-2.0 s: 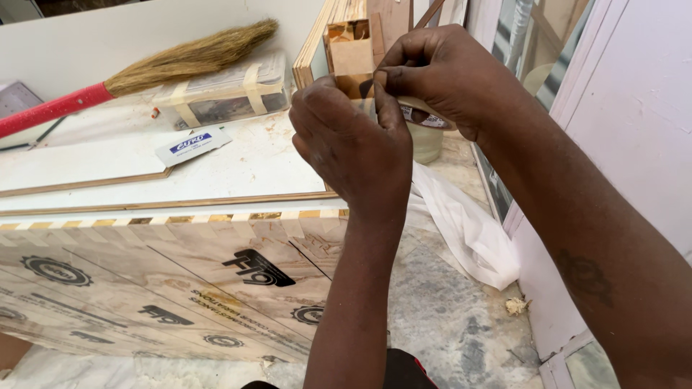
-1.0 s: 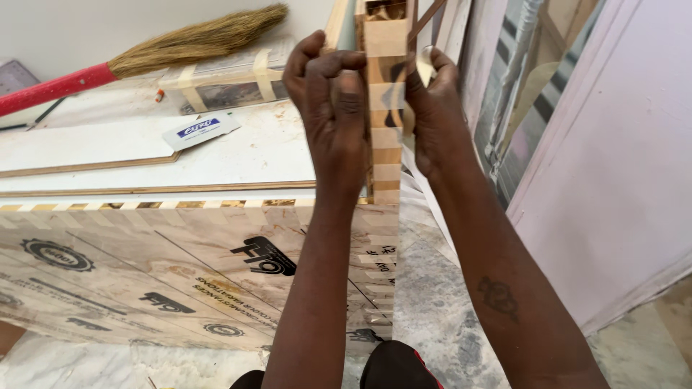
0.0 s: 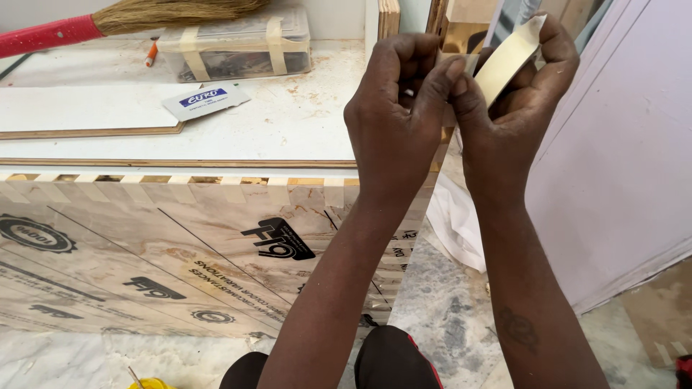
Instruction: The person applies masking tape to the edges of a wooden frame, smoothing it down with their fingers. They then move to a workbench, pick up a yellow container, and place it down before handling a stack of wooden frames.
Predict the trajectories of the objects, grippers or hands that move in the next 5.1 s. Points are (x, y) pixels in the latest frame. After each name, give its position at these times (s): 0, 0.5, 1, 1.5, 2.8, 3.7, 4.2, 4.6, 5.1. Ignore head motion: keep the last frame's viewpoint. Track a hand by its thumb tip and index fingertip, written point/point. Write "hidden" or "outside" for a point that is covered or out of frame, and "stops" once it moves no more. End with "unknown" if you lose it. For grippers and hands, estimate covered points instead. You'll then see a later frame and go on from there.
roll of masking tape: (508, 63) (512, 68) outside (534, 23) (493, 102) (467, 162) (472, 160) (470, 166) (466, 173)
left hand: (456, 64)/(435, 52) (458, 56)/(437, 42) outside (434, 37)/(426, 51) (442, 120)/(425, 100) (420, 179)/(406, 133) (422, 166)/(407, 133) (413, 181)/(406, 132) (414, 185)/(408, 134)
right hand: (457, 81)/(540, 31) (468, 71)/(530, 37) (487, 2)/outside (486, 29)/outside (444, 112)/(511, 73) (433, 173)/(484, 131) (449, 161)/(484, 137) (442, 171)/(480, 144) (428, 182)/(470, 156)

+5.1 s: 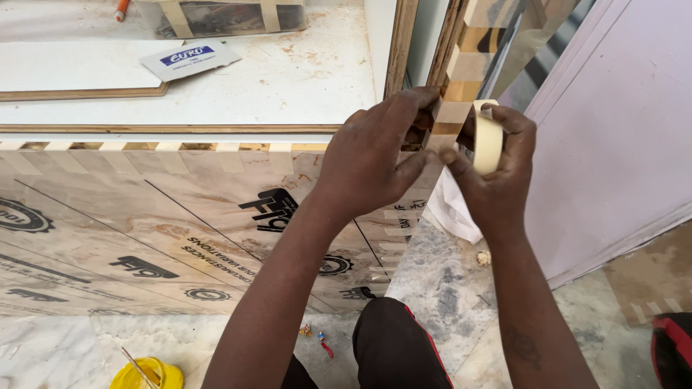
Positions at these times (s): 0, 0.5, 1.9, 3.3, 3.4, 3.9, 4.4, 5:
roll of masking tape: (483, 138) (467, 166) (467, 168) (474, 156) (474, 156) (475, 158) (472, 162) (484, 152)
left hand: (430, 152)/(427, 94) (422, 169)/(394, 123) (413, 153)/(405, 145) (407, 164)/(405, 142) (407, 164)/(405, 142) (408, 164)/(406, 144) (431, 151)/(406, 145) (400, 146)/(403, 109)
right hand: (443, 150)/(488, 120) (429, 176)/(479, 144) (451, 160)/(475, 137) (440, 157)/(479, 122) (443, 156)/(479, 122) (449, 157)/(477, 128) (451, 161)/(478, 134) (457, 151)/(498, 127)

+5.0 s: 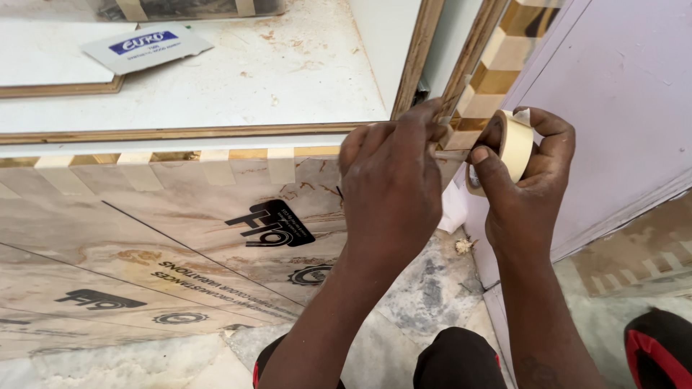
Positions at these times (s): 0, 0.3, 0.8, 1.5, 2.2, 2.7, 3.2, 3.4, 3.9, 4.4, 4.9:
roll of masking tape: (508, 149) (503, 148) (504, 146) (534, 102) (568, 60) (606, 24) outside (621, 2) (533, 55) (485, 44) outside
left hand: (428, 147)/(434, 106) (439, 131)/(438, 96) (443, 136)/(440, 105) (480, 100)/(461, 83) (517, 44)/(498, 29) outside outside outside (469, 58)/(448, 24) (512, 70)/(469, 8) (511, 68)/(469, 6)
right hand: (479, 149)/(522, 122) (474, 144)/(516, 122) (500, 128)/(520, 118) (495, 102)/(547, 80) (531, 50)/(579, 30) (563, 9)/outside outside outside (519, 53)/(520, 23) (489, 33)/(474, 18) outside

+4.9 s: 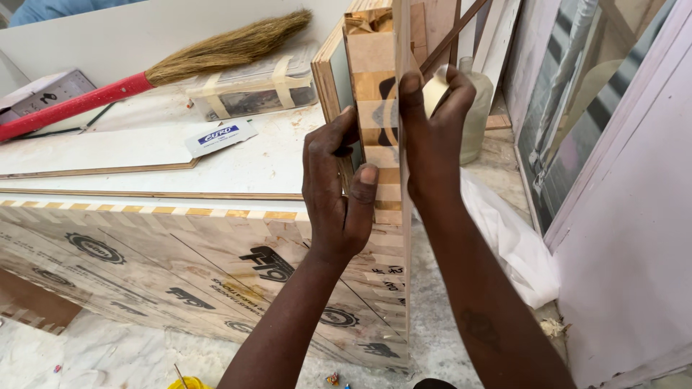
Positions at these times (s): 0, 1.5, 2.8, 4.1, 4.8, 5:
roll of masking tape: (435, 93) (426, 176) (445, 226) (436, 147) (409, 16) (410, 19)
left hand: (368, 166)/(346, 119) (363, 165)/(348, 120) (363, 206)/(355, 195) (356, 165)/(348, 150) (353, 60)/outside (361, 77)/outside
right hand: (412, 84)/(442, 72) (407, 178)/(434, 157) (395, 240)/(463, 201) (391, 156)/(463, 123) (354, 64)/outside (366, 67)/outside

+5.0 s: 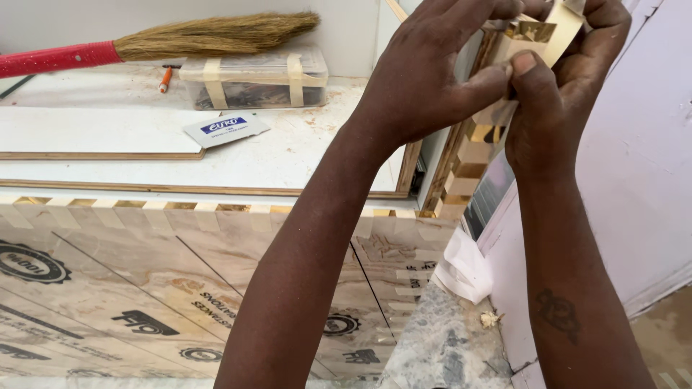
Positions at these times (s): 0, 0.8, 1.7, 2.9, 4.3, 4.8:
roll of masking tape: (561, 32) (557, 6) (576, 60) (606, 2) outside outside
left hand: (504, 74)/(512, 6) (514, 61)/(514, 24) (532, 18)/(511, 5) (508, 68)/outside outside outside
right hand: (525, 64)/(576, 3) (530, 65)/(559, 5) (549, 84)/(575, 60) (583, 29)/outside outside outside

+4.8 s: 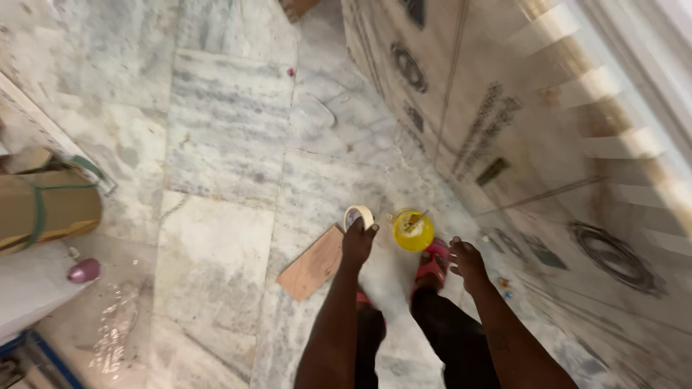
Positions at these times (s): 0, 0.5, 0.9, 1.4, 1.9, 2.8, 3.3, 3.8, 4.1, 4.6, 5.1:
roll of masking tape: (359, 219) (373, 229) (280, 348) hidden hidden hidden hidden hidden hidden hidden hidden
yellow glue container with stick: (413, 230) (399, 239) (335, 352) outside hidden hidden hidden hidden hidden hidden hidden
left hand: (379, 222)/(371, 221) (379, 234)/(377, 231) (290, 358)/(292, 343) unknown
right hand: (454, 235)/(448, 240) (421, 225)/(415, 226) (371, 332)/(359, 320) unknown

